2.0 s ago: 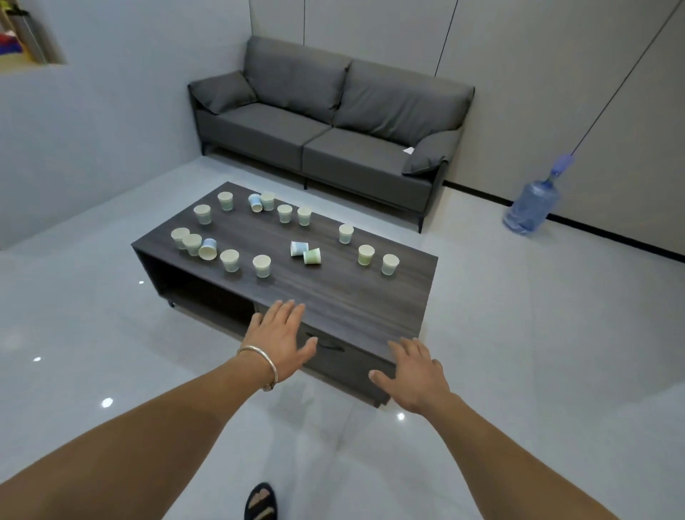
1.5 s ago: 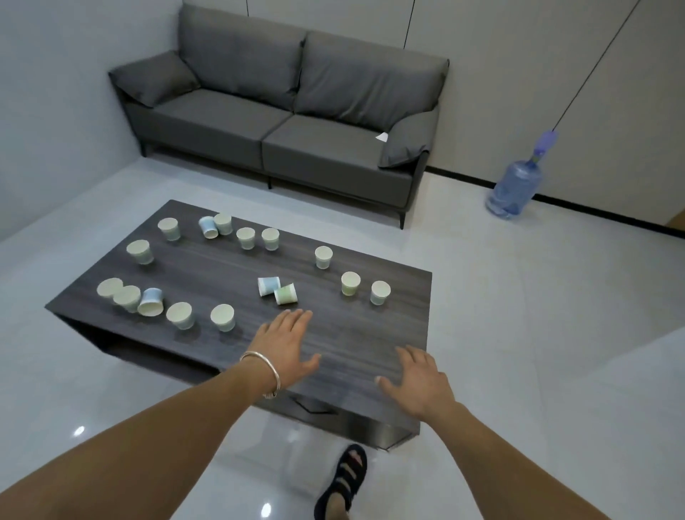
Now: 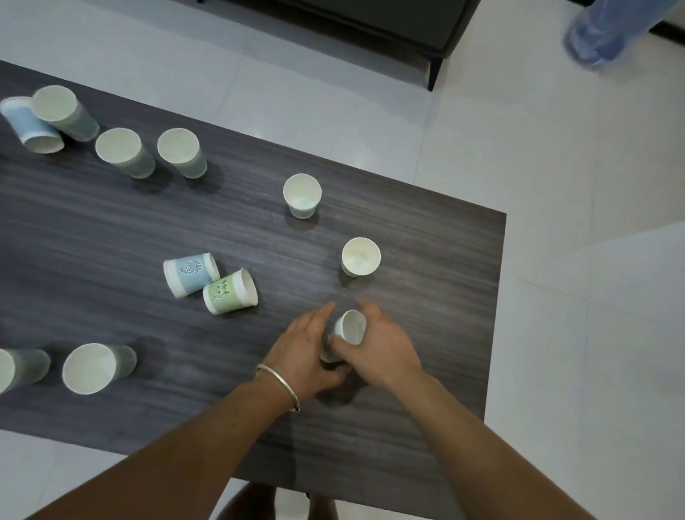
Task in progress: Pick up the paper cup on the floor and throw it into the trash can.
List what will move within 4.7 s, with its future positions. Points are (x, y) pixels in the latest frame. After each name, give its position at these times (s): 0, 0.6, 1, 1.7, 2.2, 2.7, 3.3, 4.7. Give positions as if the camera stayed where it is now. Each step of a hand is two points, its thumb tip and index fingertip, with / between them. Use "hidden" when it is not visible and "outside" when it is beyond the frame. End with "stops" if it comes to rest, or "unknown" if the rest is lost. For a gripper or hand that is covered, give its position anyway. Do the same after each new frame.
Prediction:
pale blue paper cup: (346, 331) (279, 344) (295, 318) (564, 413) hidden hidden hidden outside
green and white paper cup: (360, 258) (349, 259) (362, 313) outside hidden hidden hidden outside
left hand: (348, 369)/(331, 302) (287, 366)/(272, 320) (305, 342)/(284, 284) (579, 513)/(649, 374) unknown
right hand: (329, 338)/(358, 297) (337, 276)/(345, 228) (354, 322)/(364, 292) outside unknown

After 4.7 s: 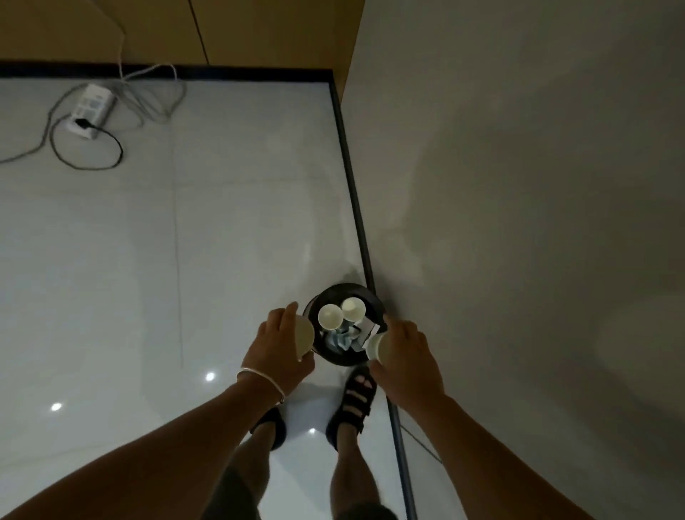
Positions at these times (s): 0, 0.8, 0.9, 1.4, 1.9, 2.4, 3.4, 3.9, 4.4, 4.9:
pale blue paper cup: (302, 337) (338, 317) (339, 320) (330, 320) (330, 320) (330, 320) hidden hidden hidden hidden
green and white paper cup: (377, 347) (351, 308) (350, 312) (351, 314) (351, 314) (351, 314) hidden hidden hidden hidden
left hand: (316, 353)/(297, 302) (339, 336)/(333, 304) (346, 335)/(334, 303) (339, 337)/(324, 302) (263, 307)/(232, 264) outside unknown
right hand: (369, 358)/(387, 312) (349, 320)/(350, 287) (346, 326)/(350, 288) (347, 330)/(354, 285) (301, 309)/(310, 246) (102, 356)/(103, 227) unknown

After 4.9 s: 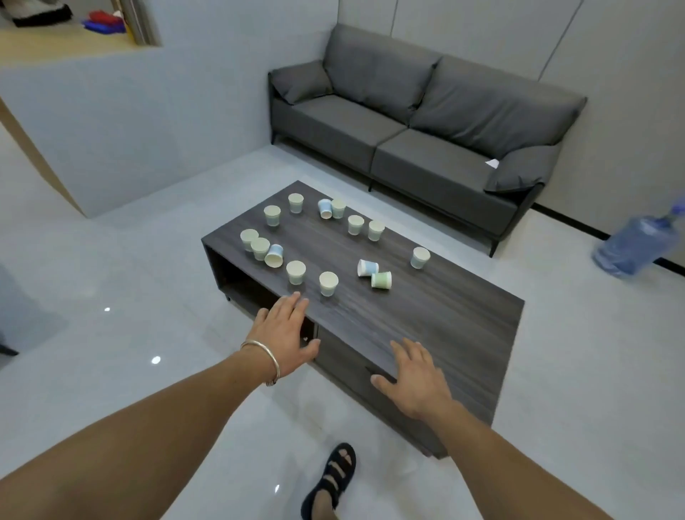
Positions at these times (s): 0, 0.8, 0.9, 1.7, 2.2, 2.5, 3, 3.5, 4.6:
pale blue paper cup: (327, 283) (327, 283) (327, 283) (319, 263) (276, 255) (247, 272) (282, 232) (364, 257) hidden
blue and white paper cup: (296, 272) (296, 272) (296, 272) (296, 272) (296, 272) (292, 276) (322, 249) (390, 292) hidden
left hand: (318, 337)/(305, 294) (301, 244)/(298, 225) (300, 248)/(298, 230) (305, 265)/(305, 246) (278, 262)/(276, 249) (251, 278)/(246, 266) (280, 239)/(285, 224) (354, 265)/(374, 245) unknown
right hand: (373, 372)/(395, 337) (322, 266)/(340, 251) (319, 267)/(337, 252) (314, 261)/(326, 256) (296, 253)/(306, 245) (285, 282)/(293, 266) (316, 249)/(329, 241) (378, 292)/(411, 279) unknown

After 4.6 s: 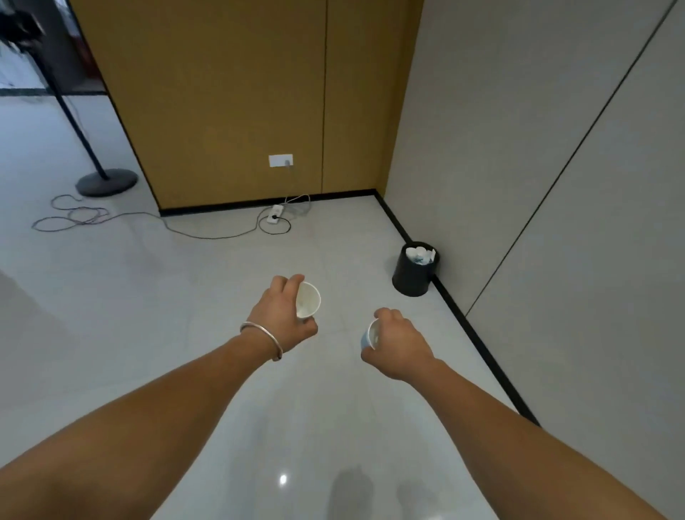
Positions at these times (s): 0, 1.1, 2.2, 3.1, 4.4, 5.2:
pale blue paper cup: (306, 300) (428, 190) (417, 242) (413, 251) hidden hidden
blue and white paper cup: (370, 336) (458, 200) (423, 245) (419, 251) hidden hidden
left hand: (314, 321)/(300, 277) (431, 196)/(428, 178) (419, 246)/(413, 236) (418, 258)/(409, 245) (374, 180)/(349, 174) (327, 341)/(284, 372)
right hand: (364, 351)/(375, 316) (456, 203)/(462, 188) (421, 250)/(422, 239) (418, 259)/(418, 243) (384, 178)/(371, 169) (326, 303)/(282, 292)

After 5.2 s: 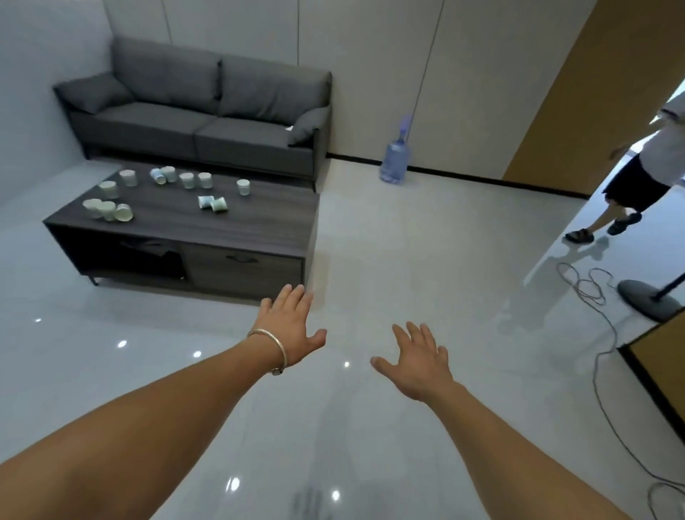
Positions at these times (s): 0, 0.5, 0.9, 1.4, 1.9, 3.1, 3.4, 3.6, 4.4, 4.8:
green printed paper cup: (219, 205) (219, 205) (219, 205) (219, 205) (219, 205) (220, 212) (197, 201) (188, 201) (175, 190) (181, 157)
blue printed paper cup: (205, 202) (205, 202) (205, 202) (205, 202) (205, 202) (205, 202) (205, 202) (205, 202) (199, 191) (203, 159)
left hand: (325, 327)/(310, 288) (239, 246)/(221, 223) (172, 215)/(154, 199) (157, 182)/(146, 168) (160, 168)/(153, 159) (193, 200)/(190, 196) (193, 197)/(194, 196) (185, 198)/(186, 197) (177, 189)/(172, 181) (181, 159)/(177, 151)
right hand: (373, 355)/(396, 321) (279, 256)/(292, 235) (211, 224)/(224, 209) (191, 198)/(205, 187) (195, 183)/(206, 175) (223, 210)/(223, 206) (199, 202)/(196, 194) (192, 200)/(187, 190) (195, 193)/(201, 184) (194, 160)/(205, 153)

